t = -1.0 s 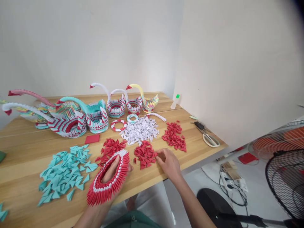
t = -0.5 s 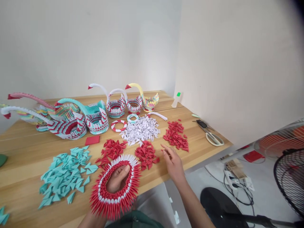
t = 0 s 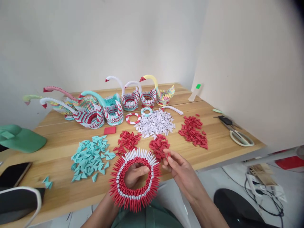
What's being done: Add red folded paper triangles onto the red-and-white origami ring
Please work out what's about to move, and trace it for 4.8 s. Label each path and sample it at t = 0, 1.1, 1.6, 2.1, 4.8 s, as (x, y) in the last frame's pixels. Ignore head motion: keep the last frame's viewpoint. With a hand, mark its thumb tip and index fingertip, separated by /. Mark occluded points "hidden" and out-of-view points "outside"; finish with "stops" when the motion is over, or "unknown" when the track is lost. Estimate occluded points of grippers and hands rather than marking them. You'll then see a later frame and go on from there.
red folded paper triangle: (167, 154) (165, 164) (162, 162) (159, 163) (157, 166)
right hand: (169, 157)/(165, 150) (163, 165)/(162, 162) (164, 164)/(163, 161) (163, 162)/(160, 160) (160, 164)/(161, 166)

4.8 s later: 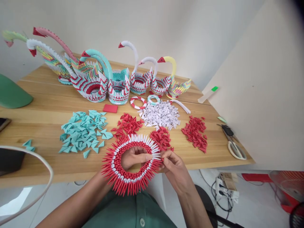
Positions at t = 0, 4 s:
right hand: (164, 158)/(164, 160) (184, 150)/(174, 145)

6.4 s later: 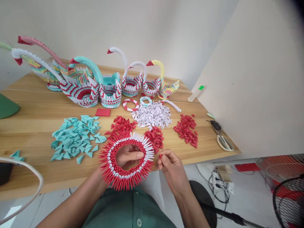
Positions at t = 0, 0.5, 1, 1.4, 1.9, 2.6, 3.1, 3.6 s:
red folded paper triangle: (161, 156) (156, 161) (155, 162) (155, 161) (154, 162) (153, 162) (153, 161) hidden
left hand: (145, 155)/(148, 158) (146, 156)/(149, 159) (148, 155)/(151, 158) (146, 155)/(149, 158) (144, 155)/(146, 148) (145, 154)/(146, 155) (146, 154)/(145, 156) unknown
right hand: (162, 155)/(160, 156) (158, 161)/(157, 160) (157, 161)/(157, 162) (157, 161)/(158, 162) (156, 161)/(156, 162) (154, 161)/(155, 162) (154, 160)/(155, 162) (156, 154)/(153, 153)

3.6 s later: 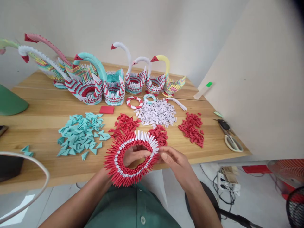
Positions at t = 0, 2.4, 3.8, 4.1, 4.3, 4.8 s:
red-and-white origami ring: hidden (135, 153) (128, 157) (128, 159) (129, 159) (128, 155)
red folded paper triangle: hidden hidden (167, 140) (163, 146) (164, 146) (159, 158)
right hand: (160, 153)/(157, 152) (167, 143)/(161, 137) (167, 142)/(166, 136) (163, 148)/(162, 146) (163, 150)/(163, 143) (162, 157)/(159, 157)

